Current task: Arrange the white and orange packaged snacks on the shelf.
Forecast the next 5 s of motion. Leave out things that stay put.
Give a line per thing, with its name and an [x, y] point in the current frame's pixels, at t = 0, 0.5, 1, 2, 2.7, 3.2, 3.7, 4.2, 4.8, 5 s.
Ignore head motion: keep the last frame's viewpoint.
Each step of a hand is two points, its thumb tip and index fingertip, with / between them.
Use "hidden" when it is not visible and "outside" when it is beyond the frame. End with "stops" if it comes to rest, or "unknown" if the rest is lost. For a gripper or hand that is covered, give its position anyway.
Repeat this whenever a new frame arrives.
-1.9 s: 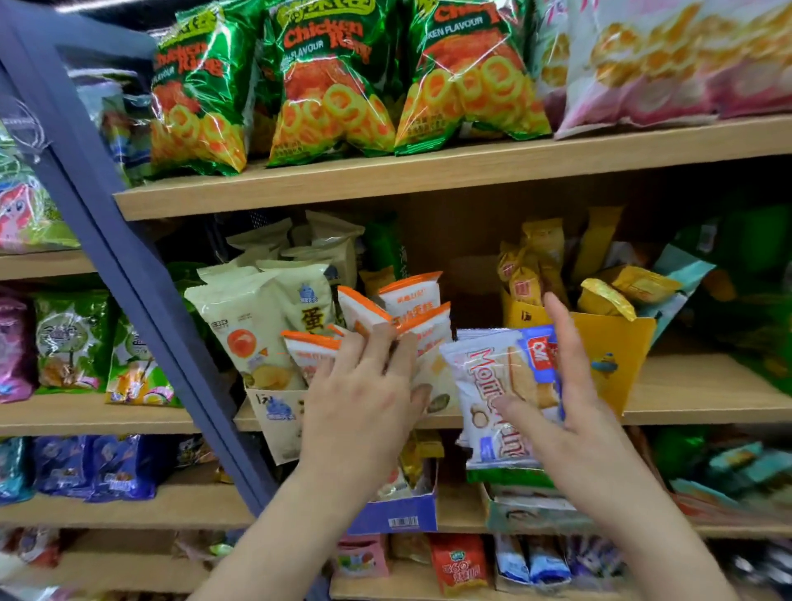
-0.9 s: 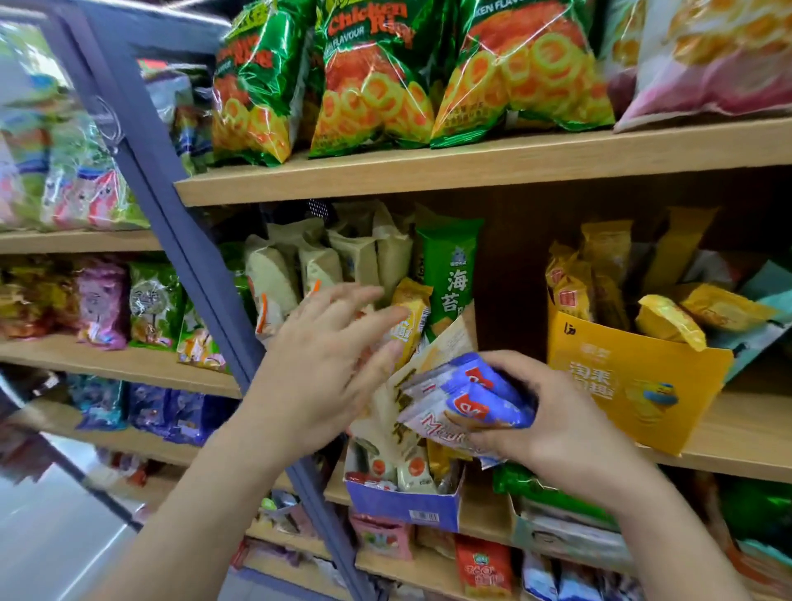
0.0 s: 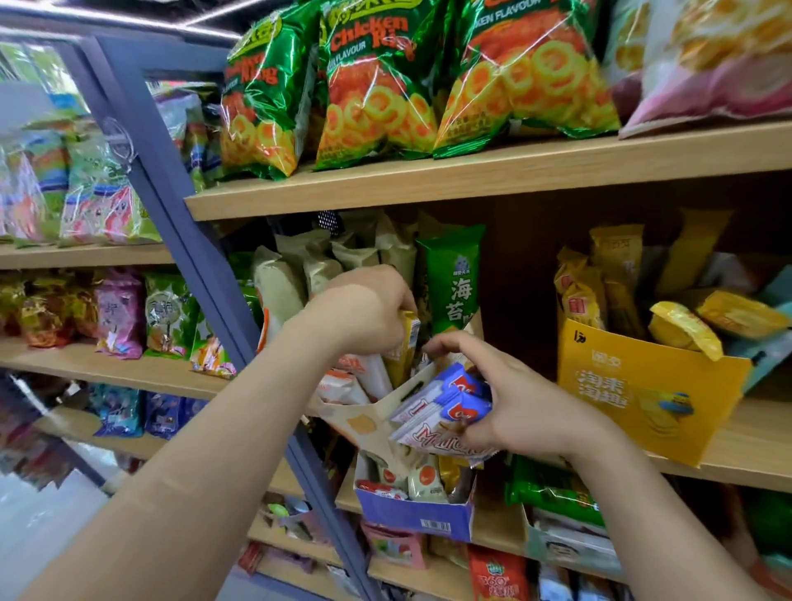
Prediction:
bunch of blue and white biscuit packets: [443, 415] [450, 412] [535, 339] [509, 418] [471, 464] [498, 462] [487, 432] [479, 419] [544, 490] [607, 502]
long yellow cracker packet: [402, 347] [375, 316] [381, 328] [562, 421] [533, 431] [571, 436] [588, 451] [624, 425] [654, 417] [715, 430]
blue and white biscuit packet: hidden hidden hidden [433, 334] [454, 413] [485, 381] [479, 412] [434, 414] [539, 499] [605, 517]
left hand: [399, 321]/[419, 305] [355, 254]/[365, 250] [330, 201]/[337, 179] [407, 326]/[424, 334] [470, 330]/[494, 331] [506, 346]/[472, 287] [528, 440]/[497, 364] [481, 460]/[473, 374] [521, 478]/[533, 481] [606, 486]/[629, 414]
right hand: [455, 444]/[420, 353] [459, 442]/[426, 343] [520, 334]/[501, 343] [528, 424]/[517, 381] [488, 440]/[487, 389] [512, 448]/[500, 387] [542, 471]/[512, 382] [585, 396]/[607, 321] [528, 571]/[504, 448] [548, 565]/[551, 450]

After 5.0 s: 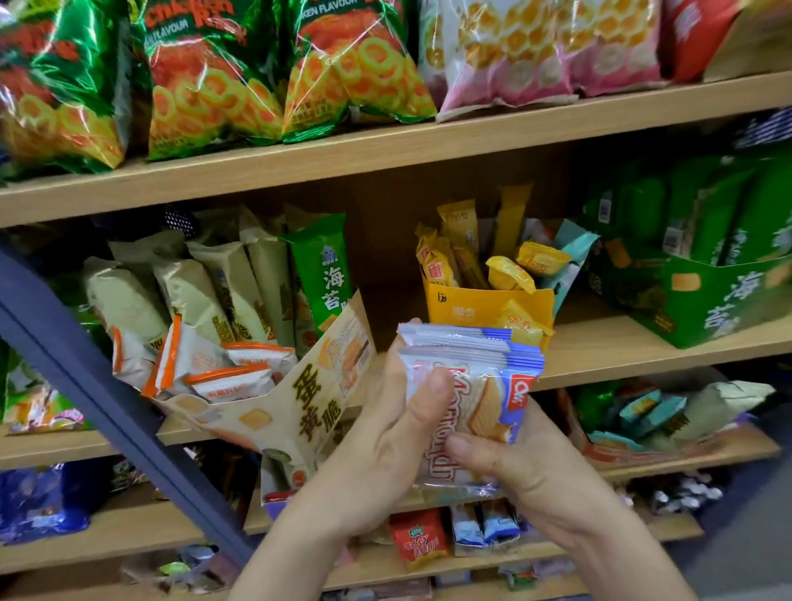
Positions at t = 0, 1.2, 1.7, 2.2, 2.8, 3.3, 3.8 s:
bunch of blue and white biscuit packets: [468, 406] [664, 386] [589, 350] [487, 302] [547, 353] [553, 384] [566, 407]
long yellow cracker packet: [520, 325] [588, 303] [518, 250] [441, 191] [392, 298] [393, 318] [395, 325]
blue and white biscuit packet: [468, 419] [674, 413] [598, 380] [495, 337] [554, 385] [560, 419] [572, 436]
yellow cardboard display box: [485, 312] [544, 371] [523, 387] stops
left hand: [459, 387]/[474, 337] [489, 292]/[462, 254] [523, 257]/[531, 236] [456, 169]/[477, 170] [442, 267]/[428, 221] [441, 256]/[425, 231] [438, 273]/[429, 244]
right hand: [435, 473]/[426, 385] [704, 467]/[615, 348] unknown

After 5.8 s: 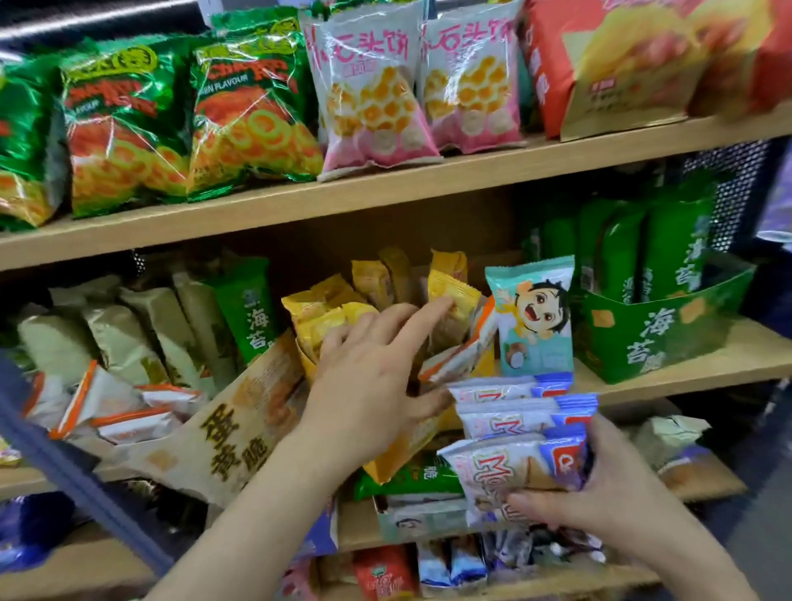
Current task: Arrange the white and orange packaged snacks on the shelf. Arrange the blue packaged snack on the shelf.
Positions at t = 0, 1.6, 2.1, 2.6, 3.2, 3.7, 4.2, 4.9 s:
bunch of blue and white biscuit packets: hidden [555, 458] [533, 568] outside outside outside outside [484, 581]
blue and white biscuit packet: hidden [558, 479] [544, 586] outside outside outside outside [484, 589]
teal cartoon snack packet: hidden [539, 332] [512, 438] [492, 520] [530, 528] [502, 506] [482, 502] [503, 484]
white and orange cake packet: [452, 362] hidden [381, 557] [382, 600] [411, 497] [430, 491] [431, 491] [416, 494]

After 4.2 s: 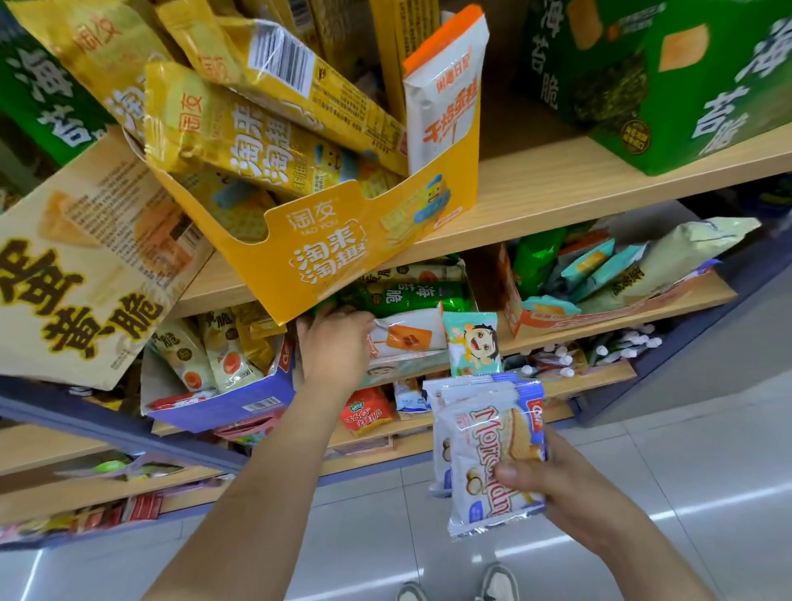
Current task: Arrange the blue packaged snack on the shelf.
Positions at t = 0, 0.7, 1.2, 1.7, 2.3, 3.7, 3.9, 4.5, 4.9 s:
bunch of blue and white biscuit packets: [488, 449] [473, 428] [471, 437] [539, 463] [680, 379] [451, 165] [427, 187] [369, 217] [367, 227]
blue and white biscuit packet: [495, 456] [473, 436] [471, 440] [540, 473] [693, 411] [466, 217] [443, 236] [384, 259] [378, 265]
teal cartoon snack packet: [473, 343] [502, 320] [544, 322] [590, 305] [716, 136] outside outside outside outside
white and orange cake packet: [403, 335] [379, 341] stops
long yellow cracker packet: [247, 142] [247, 142] [247, 142] [247, 142] [247, 142] hidden hidden [40, 26] outside
long yellow cracker packet: [291, 77] [291, 77] [291, 77] [291, 77] [291, 77] [291, 77] [291, 77] [291, 77] [261, 69]
left hand: [367, 319]/[367, 320] [497, 435]/[447, 351] [505, 425]/[483, 393] [583, 459]/[503, 359] [459, 94]/[459, 40] unknown
right hand: [498, 506]/[465, 429] [466, 459]/[472, 379] [509, 404]/[504, 355] [561, 565]/[500, 399] [742, 512]/[593, 295] [507, 348]/[422, 100] [468, 344]/[407, 85] [382, 334]/[358, 97] [361, 332]/[349, 140]

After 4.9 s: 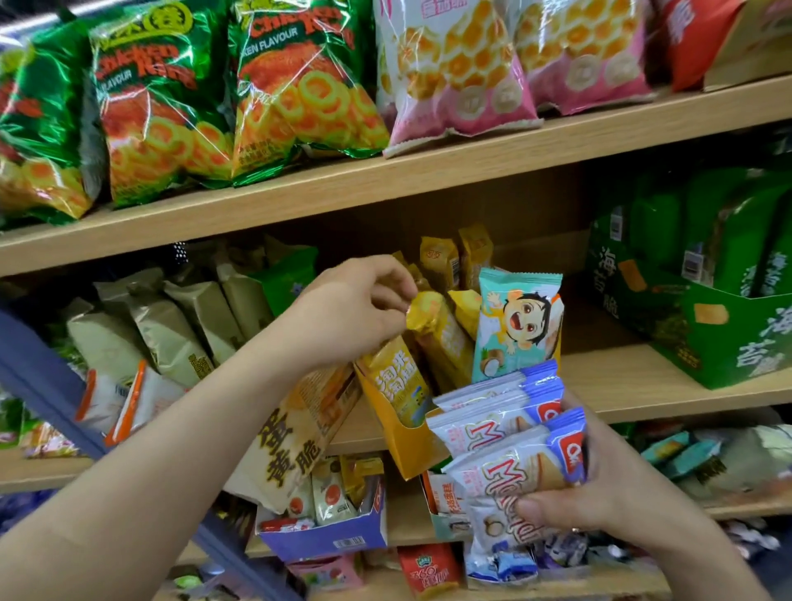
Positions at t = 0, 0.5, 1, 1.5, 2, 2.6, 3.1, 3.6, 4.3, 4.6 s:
bunch of blue and white biscuit packets: [510, 452] [528, 448] [526, 449] [535, 455] [587, 463] [574, 448] [560, 441] [616, 448] [719, 437] [745, 413]
blue and white biscuit packet: [517, 477] [534, 473] [532, 471] [541, 477] [595, 487] [582, 471] [567, 463] [621, 468] [732, 455] [761, 417]
teal cartoon snack packet: [517, 322] [537, 318] [533, 313] [544, 314] [595, 317] [578, 311] [571, 315] [626, 315] [680, 305] [715, 299]
white and orange cake packet: [530, 336] [530, 336] [530, 336] [530, 336] [530, 336] [530, 336] [530, 336] [530, 336] [521, 311] [529, 338]
long yellow cracker packet: [439, 337] [448, 323] [416, 347] [401, 373] [360, 311] hidden hidden hidden hidden hidden
long yellow cracker packet: [467, 310] [467, 310] [467, 310] [467, 310] [487, 371] [440, 335] [444, 349] [470, 372] hidden hidden
left hand: [409, 316]/[422, 297] [427, 265]/[433, 257] [399, 293]/[426, 257] [391, 346]/[425, 303] [444, 357]/[480, 345] [408, 283]/[436, 293] [440, 312]/[445, 315] [463, 314]/[470, 311] [502, 274]/[506, 232] [497, 280]/[500, 238]
right hand: [517, 525]/[491, 388] [535, 517]/[511, 392] [522, 506]/[505, 391] [535, 509]/[511, 398] [599, 539]/[555, 419] [592, 520]/[542, 408] [575, 507]/[543, 383] [619, 518]/[579, 404] [770, 509]/[706, 309] outside/[658, 394]

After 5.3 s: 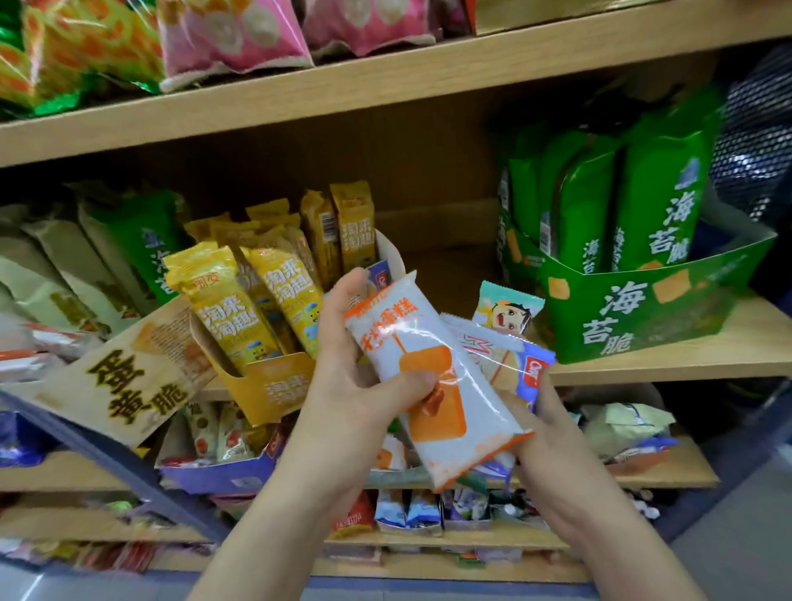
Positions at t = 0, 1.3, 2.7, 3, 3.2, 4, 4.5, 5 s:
bunch of blue and white biscuit packets: [501, 372] [416, 503] hidden [156, 480] [196, 462] [317, 392] [295, 444] [367, 490]
blue and white biscuit packet: [501, 372] [425, 506] hidden [151, 489] [191, 472] [320, 399] [293, 451] [367, 497]
yellow cardboard display box: [275, 384] [275, 384] [275, 384] [309, 367] [334, 365] [313, 321] stops
teal cartoon snack packet: [506, 312] [388, 350] hidden [149, 319] [188, 297] [312, 249] [286, 306] [369, 342]
white and orange cake packet: [431, 378] [322, 427] hidden [66, 395] [107, 368] [243, 313] hidden hidden
blue and white biscuit packet: [376, 278] [376, 278] [391, 322] [366, 428] [445, 379] [452, 375] [454, 370] [464, 392]
left hand: [436, 372]/[380, 262] [417, 535]/[428, 439] unknown
right hand: [464, 390]/[468, 350] [471, 493]/[435, 363] [399, 270]/[381, 263] [343, 372]/[313, 361] [412, 330]/[386, 322] [442, 325]/[404, 286] [498, 346]/[475, 353] [467, 398]/[440, 340]

